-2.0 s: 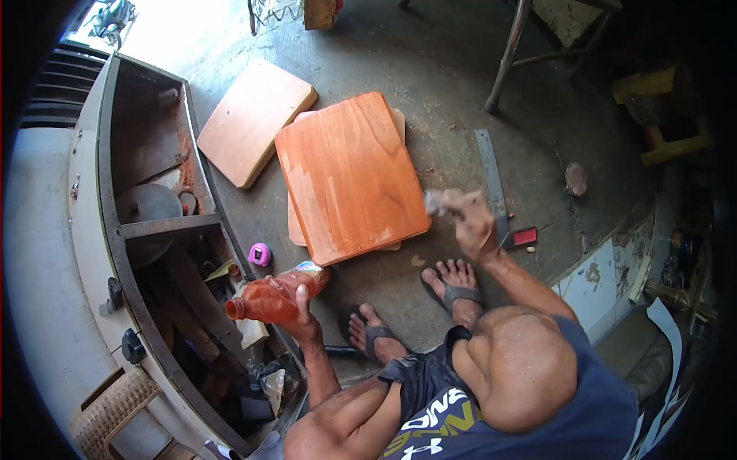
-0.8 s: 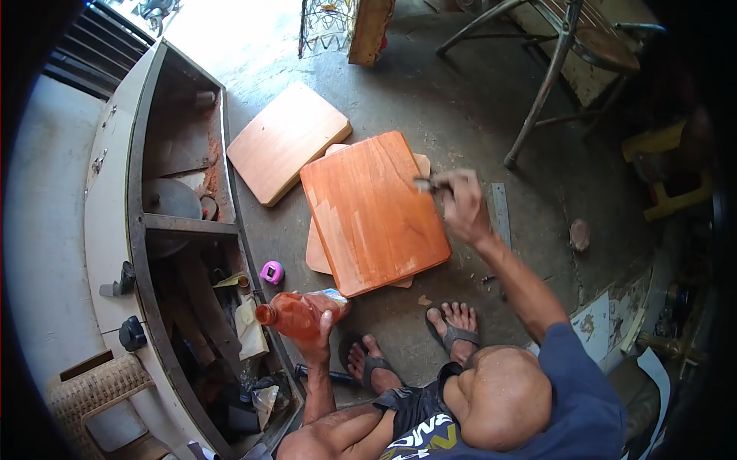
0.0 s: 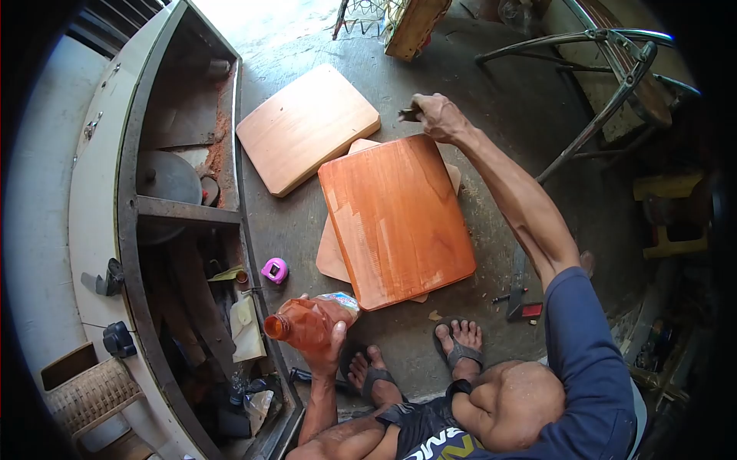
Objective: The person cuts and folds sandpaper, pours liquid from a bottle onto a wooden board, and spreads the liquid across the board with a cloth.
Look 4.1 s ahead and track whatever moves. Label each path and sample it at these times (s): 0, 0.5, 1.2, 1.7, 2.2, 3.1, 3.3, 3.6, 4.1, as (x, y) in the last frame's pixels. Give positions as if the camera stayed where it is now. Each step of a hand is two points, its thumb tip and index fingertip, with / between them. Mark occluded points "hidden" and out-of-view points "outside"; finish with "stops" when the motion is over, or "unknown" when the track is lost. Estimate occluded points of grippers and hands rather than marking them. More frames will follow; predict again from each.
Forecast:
plastic bottle of orange stain: (310, 320) (317, 318) (336, 303) (337, 336) (310, 357) (297, 327) (283, 331) (283, 339) (270, 340)
small folded dark cloth pad: (410, 114) (405, 139) (445, 274) (410, 269) (399, 278) (327, 267) (330, 212) (305, 187) (374, 331)
left hand: (342, 326)/(293, 302) (352, 324)/(305, 296) (360, 320)/(313, 296) (358, 343)/(329, 306) (348, 352)/(324, 317) (320, 339)/(272, 314) (308, 340)/(255, 322) (310, 347)/(255, 330) (301, 345)/(250, 329)
right hand: (419, 115)/(413, 112) (418, 135)/(411, 133) (461, 288)/(454, 272) (418, 281)/(410, 261) (407, 286)/(393, 271) (338, 265)/(330, 262) (332, 214)/(331, 208) (311, 188)/(302, 185) (399, 319)/(369, 322)

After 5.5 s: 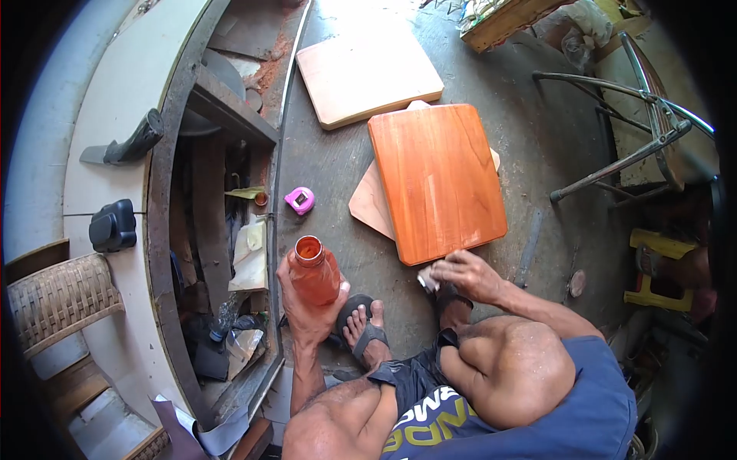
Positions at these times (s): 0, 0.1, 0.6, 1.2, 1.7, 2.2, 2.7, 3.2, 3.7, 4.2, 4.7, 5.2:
plastic bottle of orange stain: (314, 275) (315, 274) (320, 272) (319, 278) (332, 265) (334, 261) (337, 266) (335, 264) (332, 266) (321, 274) (318, 273) (322, 260)
small folded dark cloth pad: (428, 279) (426, 263) (427, 220) (426, 146) (453, 164) (460, 256) (467, 233) (461, 257) (413, 276) (407, 260) (369, 251) (406, 272)
right hand: (448, 277)/(432, 273) (446, 256)/(429, 252) (445, 221)/(428, 213) (443, 144)/(426, 137) (472, 165)/(461, 158) (477, 264)/(467, 254) (481, 245)/(477, 228) (475, 265)/(466, 253) (436, 264)/(425, 258) (428, 264)/(411, 259) (389, 262)/(381, 255) (426, 277)/(411, 269)

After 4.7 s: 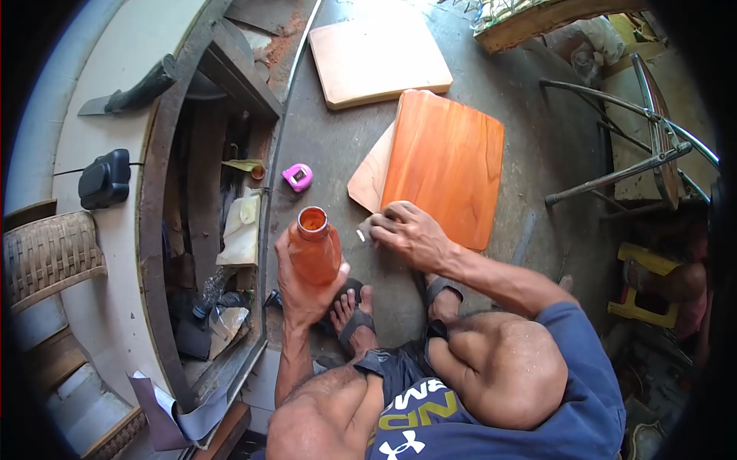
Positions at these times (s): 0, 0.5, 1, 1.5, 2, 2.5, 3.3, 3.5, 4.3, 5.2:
orange-stained wooden board: (444, 170) (445, 168) (449, 179) (449, 177) (454, 178) (468, 180) (468, 180) (468, 180) (468, 180) (477, 187)
plastic bottle of orange stain: (314, 250) (321, 236) (339, 194) (370, 203) (396, 209) (427, 235) (411, 240) (427, 235) (425, 233) (413, 228)
small folded dark cloth pad: (366, 232) (402, 257) (500, 247) (509, 229) (491, 236) (515, 214) (485, 220) (502, 216) (515, 221) (474, 248)
left hand: (347, 274)/(302, 231) (357, 263)/(312, 216) (377, 212)/(345, 171) (400, 219)/(371, 182) (420, 232)/(391, 188) (424, 257)/(431, 207) (426, 260)/(438, 212) (428, 256)/(439, 207) (448, 261)/(429, 215) (430, 252)/(410, 212)
right hand: (386, 245)/(378, 237) (421, 264)/(408, 254) (505, 258)/(507, 244) (515, 239)/(512, 233) (496, 250)/(495, 243) (519, 233)/(526, 216) (487, 234)/(485, 218) (509, 231)/(506, 215) (516, 227)/(517, 218) (477, 265)/(485, 252)

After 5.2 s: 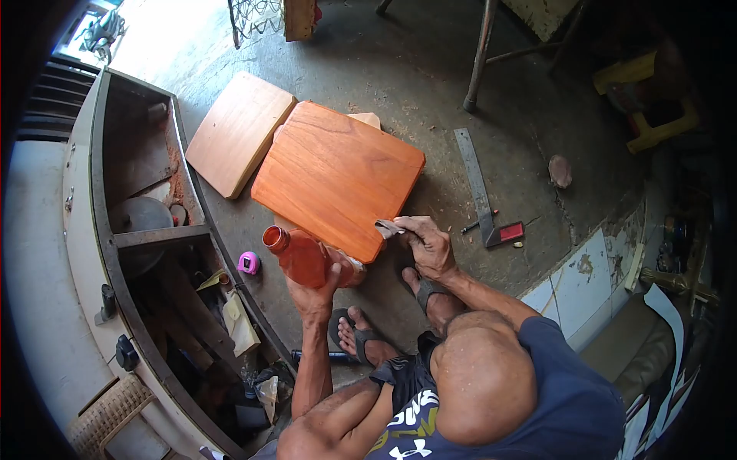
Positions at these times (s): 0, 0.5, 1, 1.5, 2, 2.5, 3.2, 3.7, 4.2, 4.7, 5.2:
orange-stained wooden board: (339, 181) (348, 177) (343, 180) (349, 176) (342, 173) (342, 173) (338, 176) (337, 175) (331, 176) (329, 178) (316, 185)
plastic bottle of orange stain: (310, 259) (314, 257) (316, 256) (316, 250) (325, 247) (327, 246) (329, 247) (320, 252) (319, 264) (303, 277) (276, 294)
small folded dark cloth pad: (388, 229) (392, 251) (426, 153) (424, 156) (419, 160) (412, 153) (401, 193) (386, 241) (381, 195) (243, 190) (375, 268)
left hand: (338, 267)/(301, 247) (340, 261)/(307, 238) (341, 264)/(308, 243) (338, 258)/(314, 238) (346, 251)/(316, 230) (346, 253)/(320, 231) (354, 254)/(324, 232) (345, 258)/(315, 238) (344, 275)/(307, 254) (327, 281)/(297, 266) (300, 296)/(269, 283)
right hand: (405, 240)/(400, 225) (407, 249)/(399, 243) (436, 162)/(435, 152) (431, 164)/(430, 160) (427, 169)/(427, 164) (420, 162)/(420, 159) (419, 198)/(412, 190) (406, 240)/(398, 235) (400, 200)/(387, 196) (249, 178)/(245, 182) (392, 264)/(381, 263)

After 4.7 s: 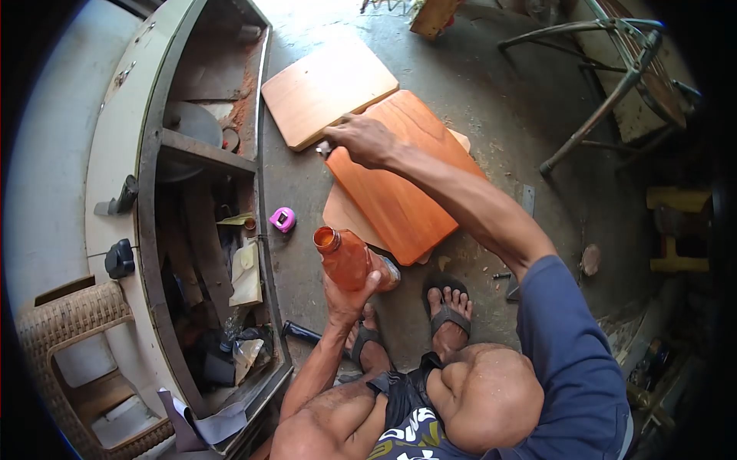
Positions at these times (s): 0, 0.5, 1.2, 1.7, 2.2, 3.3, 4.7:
plastic bottle of orange stain: (354, 260) (320, 265) (247, 217) (268, 193) (282, 235) (327, 287) (341, 264)
small folded dark cloth pad: (325, 148) (418, 278) (464, 277) (467, 253) (446, 247) (418, 223) (478, 137)
left hand: (377, 274)/(351, 247) (346, 277)/(316, 251) (271, 218)/(239, 197) (290, 198)/(264, 176) (309, 254)/(278, 217) (358, 293)/(340, 254) (365, 276)/(337, 249)
right hand: (337, 139)/(331, 141) (435, 281)/(427, 276) (477, 281)/(463, 280) (477, 266)/(469, 256) (463, 252)/(454, 244) (427, 231)/(417, 219) (489, 139)/(481, 130)

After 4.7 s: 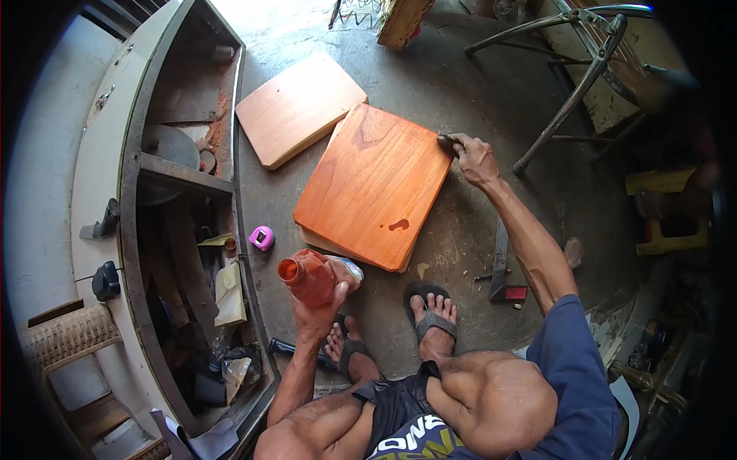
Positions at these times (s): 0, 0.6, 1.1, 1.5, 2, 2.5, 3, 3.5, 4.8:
plastic bottle of orange stain: (318, 277) (303, 268) (306, 265) (298, 271) stops
small folded dark cloth pad: (447, 143) (455, 189) (364, 252) (453, 177) (332, 252) (402, 195) (445, 156) (340, 208) (315, 205)
left hand: (342, 288)/(314, 263) (327, 277)/(299, 256) (329, 274)/(305, 254) (321, 280)/(295, 257) stops
right hand: (458, 143)/(449, 136) (462, 199)/(457, 184) (382, 264)/(371, 250) (459, 185)/(455, 172) (348, 256)/(340, 244) (412, 203)/(410, 196) (452, 158)/(449, 149) (353, 210)/(340, 199) (329, 207)/(313, 199)

